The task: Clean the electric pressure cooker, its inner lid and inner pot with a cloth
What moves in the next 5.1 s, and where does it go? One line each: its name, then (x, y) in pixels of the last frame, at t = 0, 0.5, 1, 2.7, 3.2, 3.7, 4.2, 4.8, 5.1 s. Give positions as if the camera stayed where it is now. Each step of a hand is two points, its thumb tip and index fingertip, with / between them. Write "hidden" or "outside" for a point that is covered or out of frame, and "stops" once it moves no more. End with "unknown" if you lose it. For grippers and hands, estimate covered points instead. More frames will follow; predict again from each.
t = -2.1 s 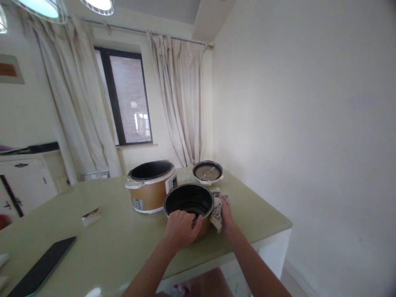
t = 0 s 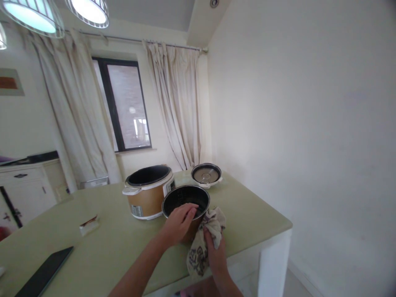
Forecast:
patterned beige cloth: (203, 241) (204, 240) (212, 208) (211, 220) (202, 248) (207, 237) (212, 219) (203, 239) (211, 216)
left hand: (193, 209)/(198, 208) (191, 215)/(185, 224) (193, 215)/(185, 226) (194, 216)/(187, 228) (194, 214)/(188, 225) (194, 212)/(188, 223) (194, 212)/(188, 223) (196, 209)/(189, 219) (195, 209)/(189, 219)
right hand: (205, 229)/(208, 222) (208, 223)/(210, 219) (212, 194)/(210, 197) (212, 203)/(210, 202) (207, 229)/(209, 222) (210, 215)/(209, 214) (215, 203)/(213, 204) (208, 221)/(208, 218) (213, 199)/(211, 204)

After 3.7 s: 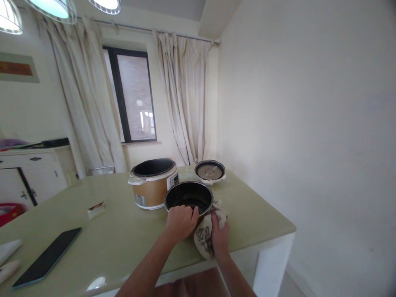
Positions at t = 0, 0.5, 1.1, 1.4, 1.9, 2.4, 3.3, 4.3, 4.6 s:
patterned beige cloth: (207, 232) (213, 215) (204, 234) (213, 212) (203, 231) (215, 219) (213, 216) (219, 211) (199, 227)
right hand: (212, 211)/(211, 210) (218, 200)/(215, 201) (209, 217)/(209, 214) (216, 196)/(213, 200) (209, 215)/(207, 213) (218, 203)/(215, 206) (215, 202)/(215, 198) (219, 192)/(218, 200) (207, 214)/(213, 208)

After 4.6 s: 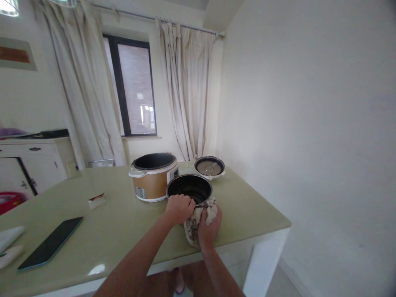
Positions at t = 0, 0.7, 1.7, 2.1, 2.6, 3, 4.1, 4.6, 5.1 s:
gold inner pot with black interior: (189, 195) (188, 204) (189, 198) (188, 194) (188, 194) (193, 190) (192, 205) (192, 198) (187, 208)
patterned beige cloth: (198, 221) (216, 204) (206, 216) (201, 221) (181, 222) (182, 226) (164, 207) (172, 226) (160, 211)
left hand: (192, 201)/(187, 208) (186, 207)/(181, 217) (198, 202)/(191, 214) (203, 248)/(200, 214) (173, 219)/(167, 205) (176, 217)/(174, 211) (166, 198)/(165, 198) (167, 212)/(165, 209) (159, 198)/(159, 199)
right hand: (206, 209)/(212, 204) (218, 191)/(216, 194) unknown

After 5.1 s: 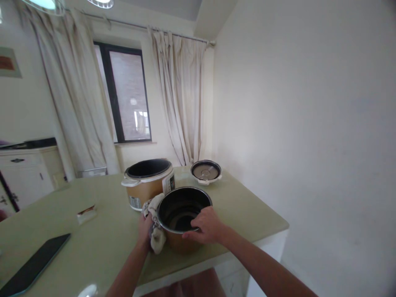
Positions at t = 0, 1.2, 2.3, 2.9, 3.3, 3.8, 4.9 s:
gold inner pot with black interior: (184, 216) (192, 213) (190, 213) (188, 205) (188, 206) (188, 213) (194, 203)
patterned beige cloth: (155, 221) (161, 226) (157, 226) (161, 232) (162, 226) (159, 229) (170, 227)
left hand: (154, 207)/(155, 208) (163, 213)/(163, 209) (160, 213)/(157, 215) (164, 218)/(162, 221) (161, 214)/(159, 214) (158, 214)/(157, 218) (165, 220)/(164, 214)
right hand: (183, 239)/(198, 232) (188, 237)/(203, 228) (179, 237)/(193, 227) (161, 219)/(178, 217) (176, 229)/(191, 221) (181, 227)/(193, 225) (187, 211)/(197, 217)

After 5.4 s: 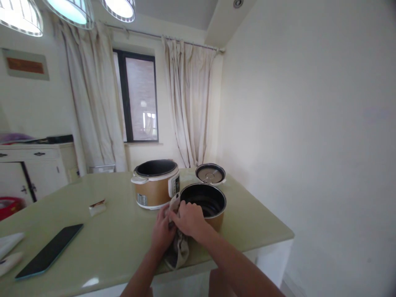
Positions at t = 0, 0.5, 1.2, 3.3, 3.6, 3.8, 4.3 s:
gold inner pot with black interior: (204, 207) (197, 214) (193, 211) (202, 209) (200, 207) (198, 214) (207, 203)
patterned beige cloth: (177, 239) hidden hidden (176, 241) (177, 239) (165, 229) (193, 249)
right hand: (169, 212)/(182, 210) (189, 224)/(196, 221) (187, 226)/(197, 220) (177, 220)/(190, 220) (171, 224)/(187, 221) (192, 241)/(205, 234) (180, 217)/(193, 215)

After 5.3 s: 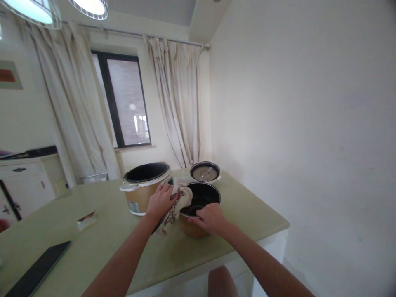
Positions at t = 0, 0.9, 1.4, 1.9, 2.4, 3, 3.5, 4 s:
gold inner pot with black interior: (199, 207) (233, 192) (231, 196) stops
patterned beige cloth: (176, 205) (169, 237) (183, 225) (190, 216) (204, 213) (160, 199) (145, 189) hidden
gold and white pressure cooker body: (147, 187) (147, 187) (147, 187) (149, 191) (152, 209) (154, 205) (150, 203) (151, 206)
left hand: (176, 193)/(174, 192) (163, 235)/(167, 221) (171, 190)/(171, 188) (160, 183)/(149, 185) (157, 210)/(144, 207) (122, 192)/(130, 187) (123, 203)/(125, 195) (126, 201)/(125, 195)
right hand: (188, 219)/(200, 220) (223, 192)/(226, 191) (188, 221)/(189, 203) (194, 212)/(198, 198) (212, 206)/(207, 194) (166, 202)/(157, 199) (150, 200)/(144, 204) unknown

